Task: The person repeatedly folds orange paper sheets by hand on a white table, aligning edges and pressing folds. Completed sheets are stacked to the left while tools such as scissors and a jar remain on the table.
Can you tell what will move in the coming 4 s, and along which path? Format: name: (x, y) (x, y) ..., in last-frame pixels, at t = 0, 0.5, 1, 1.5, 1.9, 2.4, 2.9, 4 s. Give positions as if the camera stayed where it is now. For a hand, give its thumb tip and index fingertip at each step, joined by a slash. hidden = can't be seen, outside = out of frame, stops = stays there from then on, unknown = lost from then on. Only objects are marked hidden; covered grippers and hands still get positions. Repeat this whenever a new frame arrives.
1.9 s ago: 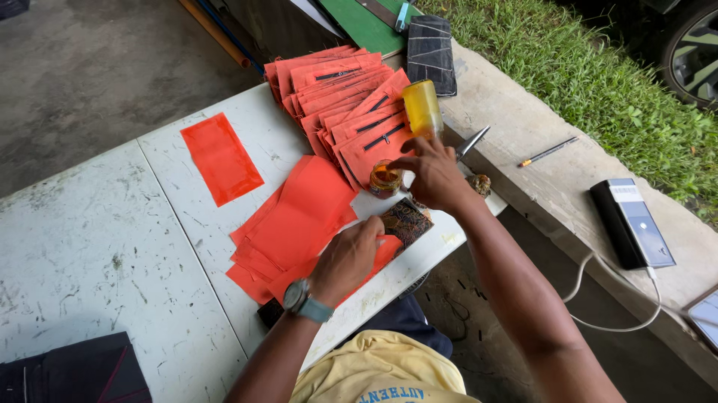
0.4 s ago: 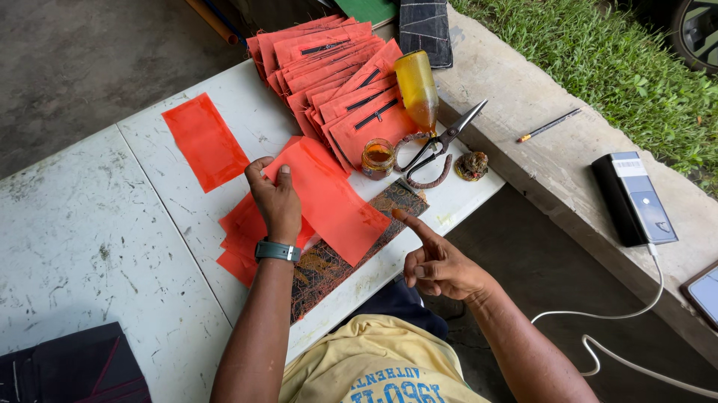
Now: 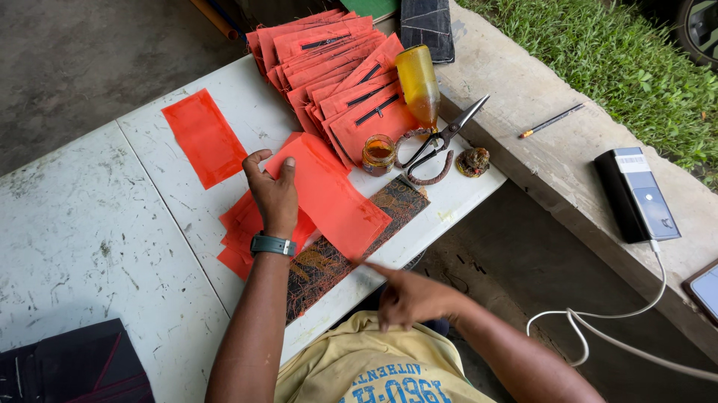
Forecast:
orange sheet with glued edges: (328, 199) (332, 207) (332, 206) (334, 207) (333, 212) (409, 211) (338, 219) (327, 246)
left hand: (291, 160)/(272, 154) (304, 181)/(283, 154) (299, 184)/(289, 144) (307, 189)/(299, 141) (324, 206)/(320, 158) (429, 206)/(427, 140) (314, 220)/(288, 187) (292, 263)/(263, 243)
right hand: (395, 312)/(364, 255) (384, 287)/(373, 223) (400, 282)/(380, 238) (400, 165)/(389, 151) (388, 167)/(381, 154) (494, 151)/(520, 115) (488, 196)/(527, 144) (413, 298)/(401, 227)

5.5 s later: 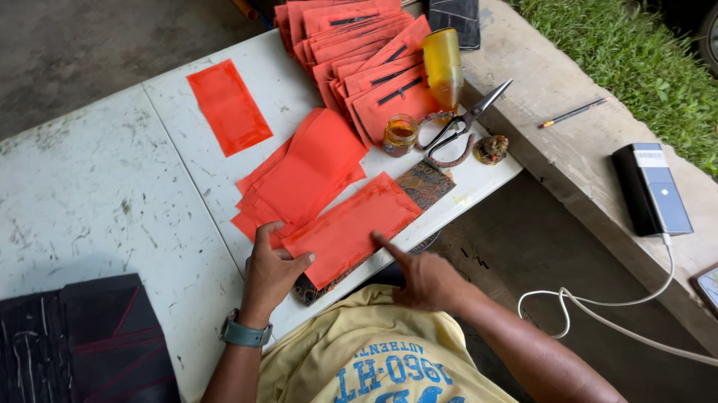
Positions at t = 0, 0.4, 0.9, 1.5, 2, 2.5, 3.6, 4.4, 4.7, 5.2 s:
orange sheet with glued edges: (351, 229) (349, 225) (350, 230) (352, 233) (354, 230) (353, 230) (352, 226) (398, 230) (404, 222) (343, 181)
left hand: (313, 256)/(281, 224) (312, 253)/(278, 215) (320, 248)/(288, 208) (317, 241)/(289, 199) (320, 237)/(297, 197) (340, 230)/(330, 181) (375, 202)/(370, 161) (410, 249)/(405, 194) (388, 175)/(357, 140) (308, 161)/(282, 158)
right hand: (404, 287)/(386, 220) (424, 246)/(407, 212) (424, 137)/(400, 130) (446, 191)/(427, 155) (411, 287)/(381, 230) (395, 294)/(365, 235) (409, 194)/(413, 168) (418, 144)/(409, 125) (471, 126)/(473, 92) (429, 259)/(411, 201)

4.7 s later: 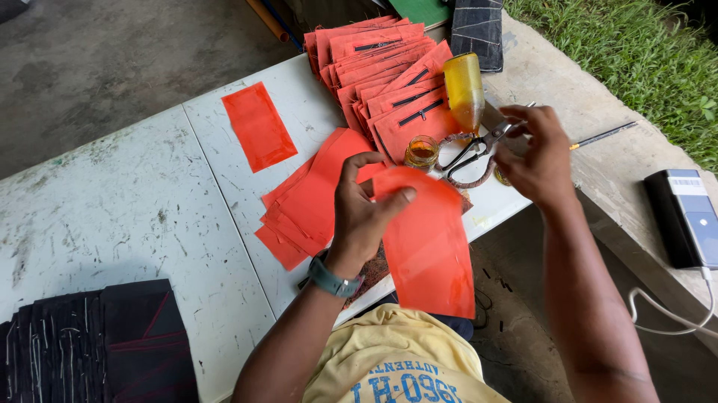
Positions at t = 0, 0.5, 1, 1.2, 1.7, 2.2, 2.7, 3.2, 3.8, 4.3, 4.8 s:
orange sheet with glued edges: (426, 241) (374, 192) (372, 190) (377, 196) (378, 196) (378, 200) (388, 207) (397, 219) (386, 213) (322, 205) (212, 169)
left hand: (411, 194)/(383, 159) (334, 177)/(308, 172) (332, 176)/(306, 172) (333, 173)/(306, 169) (334, 176)/(309, 170) (342, 179)/(316, 171) (345, 181)/(319, 172) (361, 191)/(329, 174) (351, 186)/(325, 176) (299, 199)/(263, 177) (202, 148)/(170, 125)
right hand: (497, 146)/(500, 114) (450, 278)/(434, 219) (443, 275)/(424, 218) (443, 273)/(413, 219) (452, 260)/(413, 226) (451, 226)/(425, 198) (447, 278)/(428, 245) (444, 283)/(416, 240) (454, 237)/(445, 207) (458, 244)/(446, 190) (452, 246)/(446, 187)

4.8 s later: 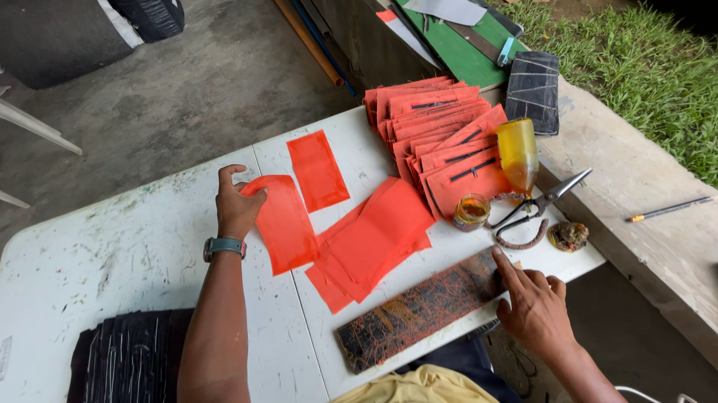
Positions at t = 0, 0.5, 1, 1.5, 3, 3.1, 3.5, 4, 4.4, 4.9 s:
orange sheet with glued edges: (317, 170) (317, 170) (320, 165) (342, 151) stops
orange sheet with glued edges: (282, 222) (272, 186) (297, 163) stops
orange sheet: (376, 233) (376, 233) (376, 233) (376, 233) (387, 218) (390, 217) (412, 243) (443, 288) (471, 299) (450, 278)
left hand: (265, 191)/(241, 170) (261, 167)/(238, 148) (320, 184)/(313, 164) (330, 157)/(323, 136) (384, 199)/(377, 199) (383, 198)/(378, 194) (401, 245)/(387, 214) (448, 268)/(441, 231) (440, 314)/(474, 273) (423, 288)/(463, 262)
right hand: (503, 306)/(498, 245) (504, 311)/(500, 252) (503, 311)/(500, 253) (501, 313)/(497, 255) (494, 216)/(473, 205) (494, 214)/(474, 203) (511, 219)/(477, 200) (549, 284)/(543, 231) (583, 293)/(613, 240) (549, 350)/(546, 271)

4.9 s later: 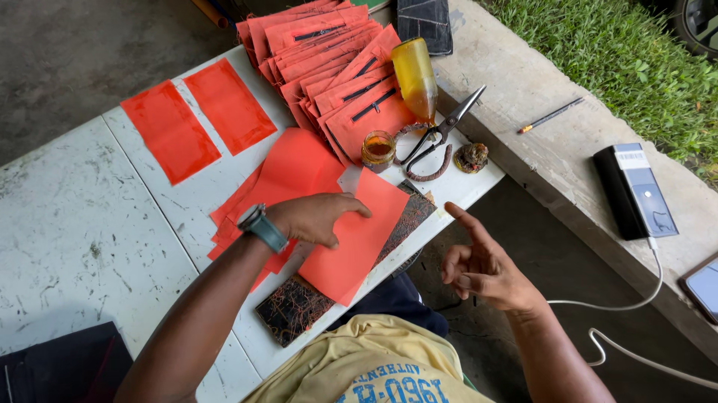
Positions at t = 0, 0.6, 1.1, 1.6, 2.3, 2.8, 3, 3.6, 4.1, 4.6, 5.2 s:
orange sheet: (355, 236) (373, 225) (375, 237) (342, 238) (341, 241) (339, 236) (342, 238) (346, 238) (344, 241) (344, 239) (348, 235)
left hand: (341, 249)/(376, 214) (356, 247)/(361, 222) (354, 245)/(370, 219) (332, 249)/(355, 215) (307, 274)/(334, 231) (307, 274)/(332, 232) (307, 276)/(333, 233) (312, 279)/(338, 235) (310, 277)/(337, 234) (310, 277)/(337, 233) (313, 270)/(337, 225)
right hand: (460, 281)/(452, 206) (459, 247)/(469, 181) (469, 242)/(492, 180) (433, 258)/(410, 210) (403, 286)/(381, 226) (364, 346)/(323, 288) (405, 269)/(385, 216) (402, 164)/(384, 145) (403, 163)/(377, 146) (441, 264)/(404, 203) (374, 338)/(334, 279)

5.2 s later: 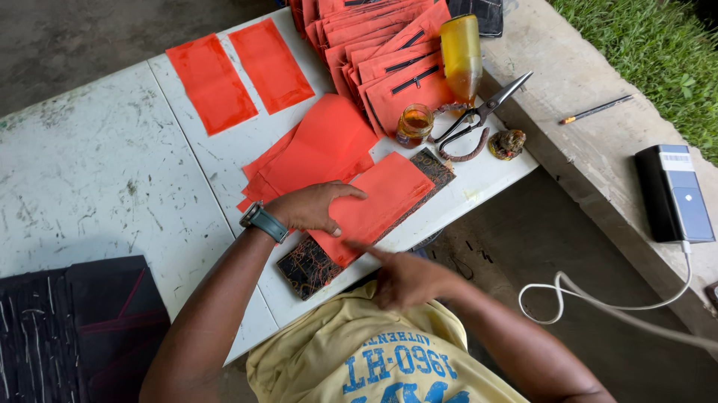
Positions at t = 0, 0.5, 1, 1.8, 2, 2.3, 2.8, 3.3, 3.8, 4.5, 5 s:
orange sheet: (371, 209) (373, 210) (369, 209) (375, 218) (376, 215) (458, 205) (376, 179) (357, 174) (363, 179) stops
left hand: (336, 236)/(364, 196) (336, 236)/(364, 196) (334, 238)/(362, 197) (398, 184)/(404, 184) (416, 191)/(408, 195) (437, 244)/(467, 214) (365, 170)/(354, 135) (344, 159)/(328, 128) (342, 158)/(327, 129) (328, 144)/(309, 119) (327, 151)/(322, 142)
right hand: (388, 307)/(356, 247) (410, 278)/(386, 220) (384, 301)/(344, 255) (421, 144)/(419, 129) (413, 150)/(413, 133) (429, 141)/(424, 119) (509, 180)/(519, 126) (429, 258)/(411, 203) (409, 257)/(402, 197) (440, 237)/(419, 193) (432, 146)/(426, 128)

